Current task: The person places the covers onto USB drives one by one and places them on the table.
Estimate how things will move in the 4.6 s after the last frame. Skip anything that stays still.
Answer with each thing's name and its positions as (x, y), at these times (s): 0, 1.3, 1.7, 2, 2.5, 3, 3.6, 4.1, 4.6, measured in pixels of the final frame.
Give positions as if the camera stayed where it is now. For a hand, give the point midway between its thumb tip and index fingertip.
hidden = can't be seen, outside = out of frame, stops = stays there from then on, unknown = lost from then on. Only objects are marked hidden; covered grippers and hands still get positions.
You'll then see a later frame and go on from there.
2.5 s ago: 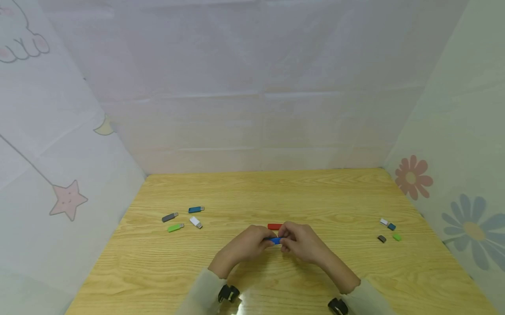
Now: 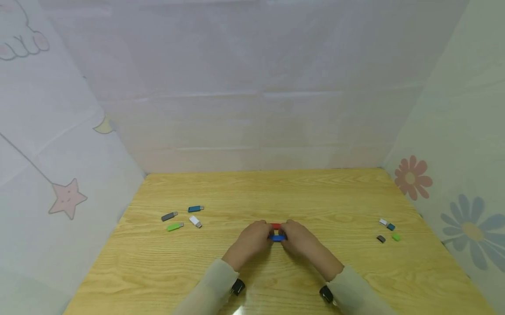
left hand: (277, 241) (268, 231) (260, 230) (253, 229) (241, 229) (230, 229) (220, 227) (210, 225) (201, 225)
right hand: (287, 241) (291, 235) (302, 232) (308, 232) (318, 232) (326, 232) (337, 232) (345, 232) (353, 233)

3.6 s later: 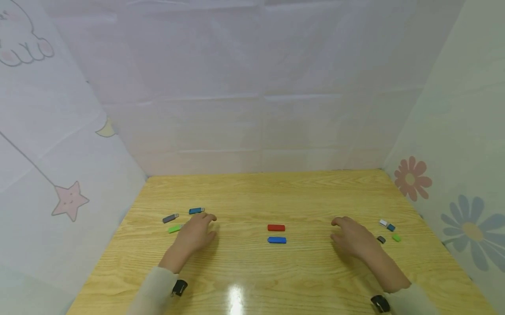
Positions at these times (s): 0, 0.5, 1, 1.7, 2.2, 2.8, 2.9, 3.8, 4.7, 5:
left hand: (221, 228) (211, 226) (202, 226) (191, 227) (187, 228) (183, 228) stops
right hand: (337, 232) (345, 232) (353, 233) (370, 234) (382, 235) (392, 233) (394, 234) (396, 236) (401, 238) (399, 233)

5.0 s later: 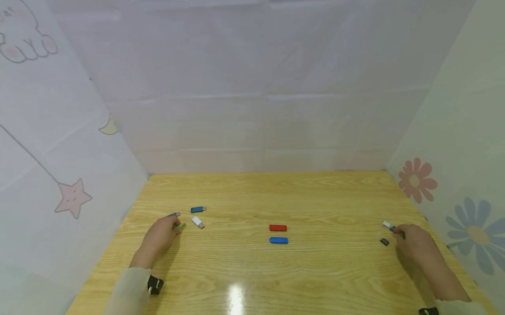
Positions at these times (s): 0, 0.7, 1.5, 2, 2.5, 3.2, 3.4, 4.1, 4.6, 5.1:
green USB drive: (180, 227) (184, 226) (191, 225) (197, 226) (202, 226) (209, 228) (210, 228) (217, 228) (223, 229) (227, 229)
green USB cap: (398, 234) (392, 231) (382, 230) (377, 230) (371, 229) (363, 229) (361, 229) (351, 228) (344, 227) (337, 226)
left hand: (184, 231) (190, 231) (198, 230) (204, 230) (209, 231) (216, 232) (218, 233) (225, 233) (230, 233) (234, 234)
right hand: (403, 235) (395, 231) (384, 231) (381, 232) (375, 232) (366, 233) (364, 232) (355, 232) (347, 230) (341, 229)

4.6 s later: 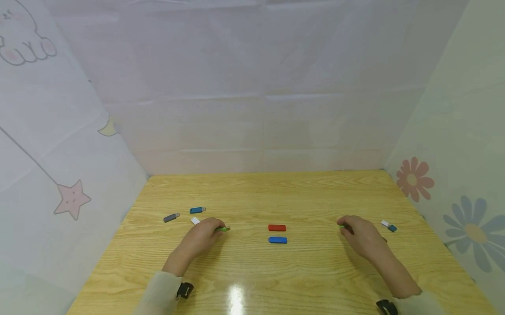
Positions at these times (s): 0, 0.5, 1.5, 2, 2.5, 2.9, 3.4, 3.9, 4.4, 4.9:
green USB drive: (223, 229) (226, 229) (234, 232) (239, 232) (244, 233) (246, 233) (250, 234) (254, 235) (258, 236) (261, 236)
green USB cap: (342, 227) (336, 226) (327, 226) (322, 226) (316, 227) (312, 228) (308, 229) (303, 230) (298, 231) (295, 232)
left hand: (229, 233) (233, 234) (241, 236) (245, 237) (250, 238) (253, 238) (257, 239) (260, 240) (264, 240) (268, 240)
right hand: (346, 230) (339, 229) (331, 228) (326, 229) (320, 231) (316, 231) (312, 232) (308, 233) (302, 234) (299, 235)

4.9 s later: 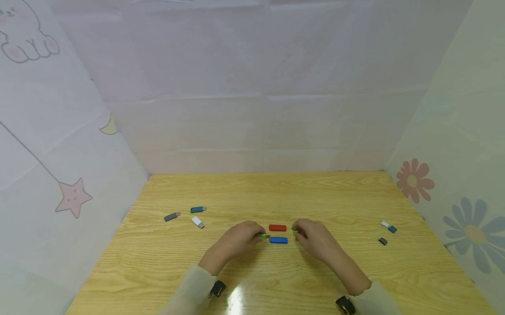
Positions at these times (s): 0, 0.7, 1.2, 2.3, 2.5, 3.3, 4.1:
green USB drive: (262, 235) (267, 235) (270, 236) (274, 238) stops
green USB cap: (295, 232) (289, 235) (287, 236) (283, 238) stops
left hand: (269, 240) (274, 241) (277, 242) (280, 243) stops
right hand: (300, 235) (294, 238) (292, 241) (288, 243) stops

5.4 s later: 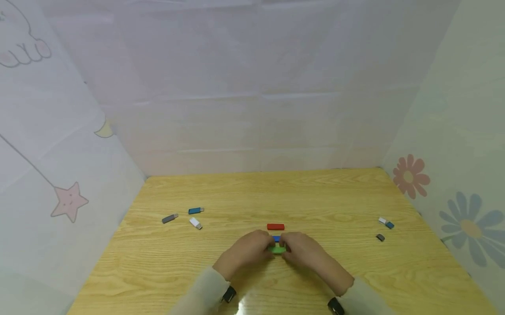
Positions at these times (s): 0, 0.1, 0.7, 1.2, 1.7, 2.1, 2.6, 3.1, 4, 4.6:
left hand: (277, 256) (277, 257) (278, 258) (278, 255) (261, 242) (243, 236) (224, 229) (208, 229) (200, 227) (201, 227)
right hand: (289, 254) (289, 255) (290, 257) (289, 254) (304, 239) (321, 232) (339, 228) (362, 222) (387, 218) (387, 218)

